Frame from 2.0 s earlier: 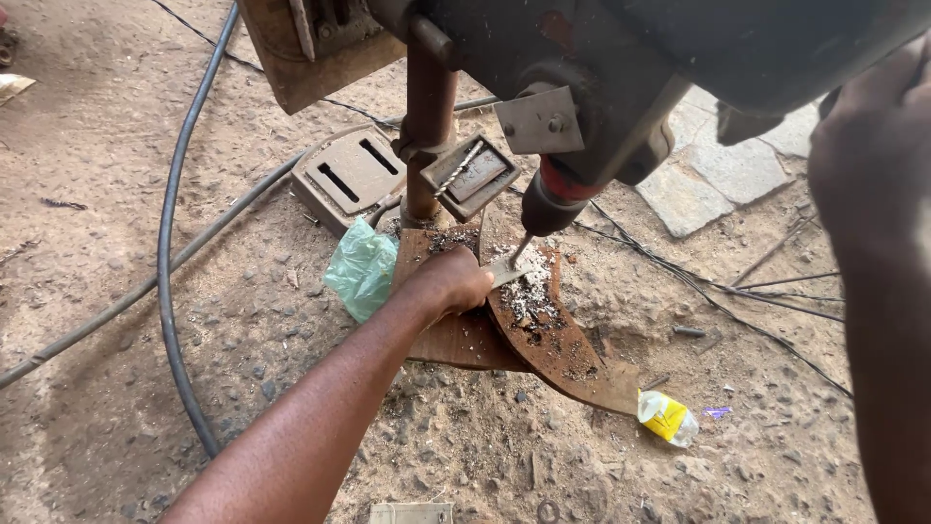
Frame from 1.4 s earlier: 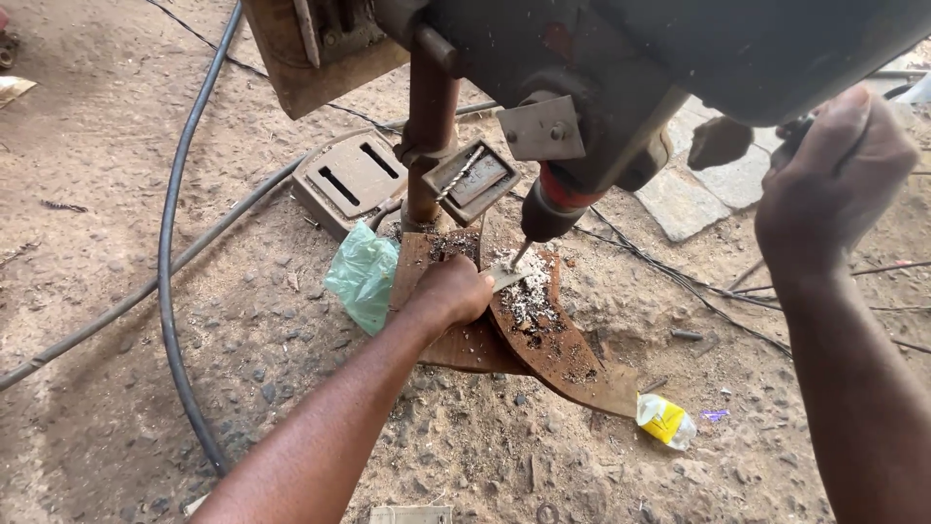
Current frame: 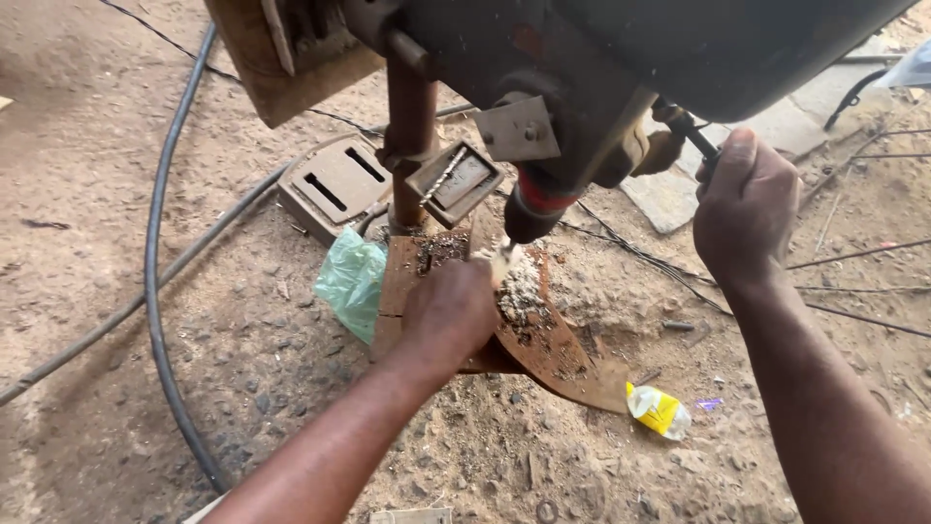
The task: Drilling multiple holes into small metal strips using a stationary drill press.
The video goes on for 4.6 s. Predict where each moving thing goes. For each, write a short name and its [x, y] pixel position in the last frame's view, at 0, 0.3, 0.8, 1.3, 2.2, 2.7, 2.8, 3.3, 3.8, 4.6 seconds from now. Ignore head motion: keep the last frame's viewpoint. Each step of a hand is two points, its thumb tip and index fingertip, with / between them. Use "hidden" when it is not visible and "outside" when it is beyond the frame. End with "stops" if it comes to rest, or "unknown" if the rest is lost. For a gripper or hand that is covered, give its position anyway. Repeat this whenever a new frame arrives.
long pale flexible strip: [492, 268] [489, 267] [493, 260] [484, 275] [354, 402] [480, 280] [476, 296] [433, 363] [437, 448] [448, 427]
black drill press feed handle: [701, 143] [742, 131] hidden hidden hidden [656, 188] stops
left hand: [484, 285]/[483, 289] [471, 298]/[465, 297] [482, 267]/[494, 293] [477, 295]/[474, 305] [475, 293]/[467, 291] [470, 302]/[464, 310] [464, 307]/[462, 324] [415, 383]/[404, 407] [421, 481]/[416, 505] [424, 471]/[437, 390]
right hand: [748, 127]/[705, 176] [792, 93]/[750, 155] [838, 6]/[810, 66] [831, 13]/[804, 82] unknown

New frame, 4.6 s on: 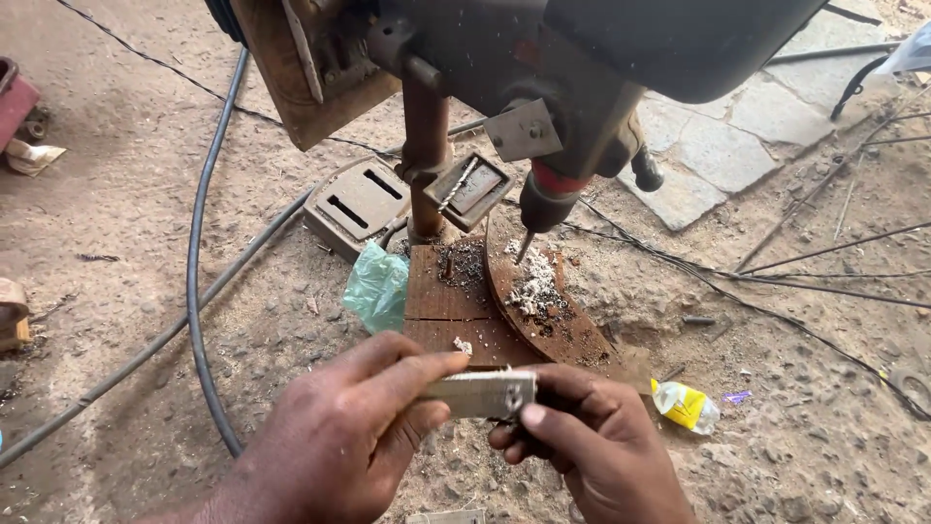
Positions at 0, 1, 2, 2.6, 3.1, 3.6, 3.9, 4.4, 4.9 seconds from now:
long pale flexible strip: [468, 394] [413, 452] [426, 470] [477, 474] [459, 458] [453, 471] [481, 441] [503, 457] [412, 447]
short pale drilled strip piece: hidden [469, 449] outside stops
left hand: [448, 427]/[457, 358] [429, 419]/[433, 409] [390, 495]/[373, 490] [390, 481]/[409, 482] [398, 510]/[397, 496] [395, 476]/[401, 522] [402, 496]/[408, 493] [351, 442]/[374, 444] [385, 425]/[382, 430]
right hand: [530, 405]/[506, 384] [500, 446]/[505, 443] [469, 459]/[461, 463] [528, 449]/[512, 445] [522, 449]/[503, 426] [550, 418]/[531, 426] [557, 423]/[534, 408] [616, 427]/[595, 409] [495, 476]/[504, 451]

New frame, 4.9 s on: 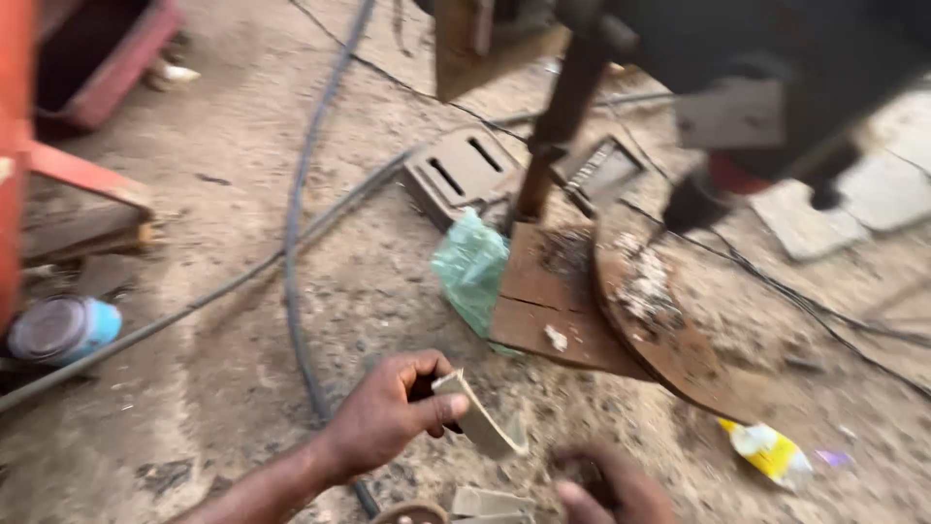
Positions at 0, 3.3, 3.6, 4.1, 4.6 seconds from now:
long pale flexible strip: [483, 422] [573, 273] stops
black drill press feed handle: [825, 192] hidden hidden [880, 123] [884, 125]
left hand: [461, 394]/[454, 398] [561, 290]/[552, 301] stops

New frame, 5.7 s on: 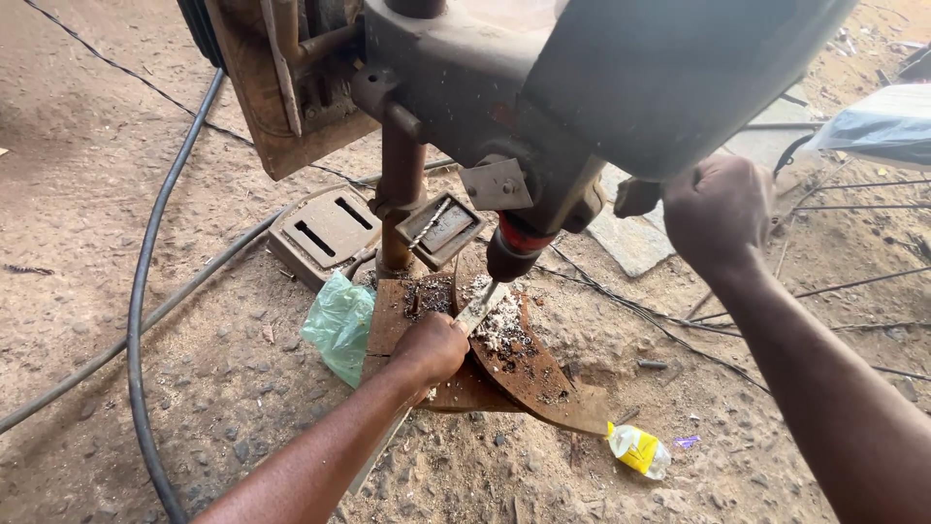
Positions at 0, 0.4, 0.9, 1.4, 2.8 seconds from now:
long pale flexible strip: [468, 319] [479, 296] [373, 375] stops
black drill press feed handle: [647, 194] [641, 195] [642, 204] [641, 204] [636, 208]
left hand: [461, 326]/[455, 341] [467, 319]/[461, 330] [463, 326]/[452, 322] [459, 328]/[450, 326] [468, 331]/[456, 331]
right hand: [678, 151]/[690, 209] [679, 169]/[678, 215] [668, 155]/[679, 218] [668, 156]/[677, 219] [669, 173]/[671, 225]

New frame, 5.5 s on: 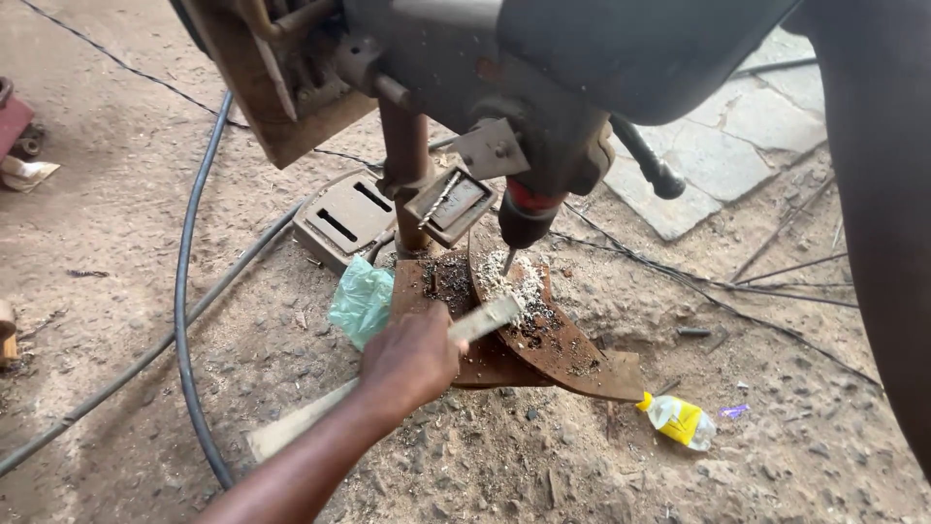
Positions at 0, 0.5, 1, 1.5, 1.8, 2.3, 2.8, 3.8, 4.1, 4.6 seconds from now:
long pale flexible strip: [364, 384] [471, 292] [474, 292] [477, 290] [368, 381] [375, 371] [485, 275] [380, 374] [489, 296] [387, 367]
black drill press feed handle: [647, 157] [647, 157] [661, 151] [677, 144] [670, 155] [669, 141] [673, 126] [690, 131] [686, 139] [696, 120]
left hand: [455, 340]/[446, 347] [466, 312]/[451, 320] [463, 315]/[450, 319] [470, 319]/[459, 325] [469, 311]/[467, 307] [466, 312]/[460, 292] [480, 303]/[478, 306] [468, 307]/[461, 303] [470, 314]/[464, 318] [466, 309]/[462, 283]

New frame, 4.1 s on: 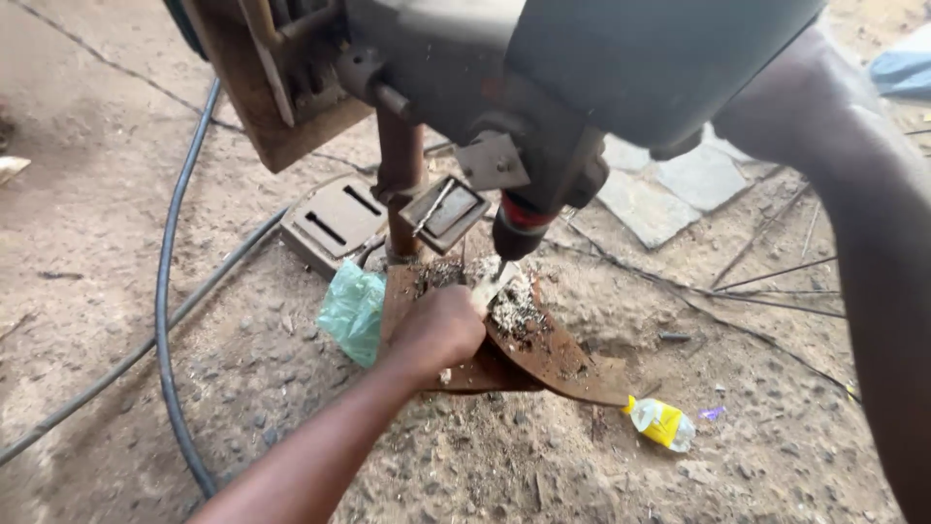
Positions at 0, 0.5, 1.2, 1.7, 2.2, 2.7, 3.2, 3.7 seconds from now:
long pale flexible strip: [486, 294] [381, 364] [378, 367] [375, 375] [483, 271] [386, 375] [379, 365] [455, 322]
black drill press feed handle: [684, 143] [695, 124] [695, 121] [692, 118] [682, 121] [686, 141] [656, 148] [628, 155]
left hand: [467, 312]/[460, 316] [462, 307]/[458, 280] [460, 299]/[457, 277] [480, 299]/[468, 296] [480, 295]/[476, 311] [468, 311]/[460, 308] [467, 308]/[457, 301] [432, 350]/[428, 353]
right hand: [731, 81]/[731, 88] [735, 67]/[741, 73] [727, 66]/[731, 69] [743, 73]/[745, 88] [732, 61]/[733, 53] [713, 74]/[726, 62] [782, 43]/[801, 56] unknown

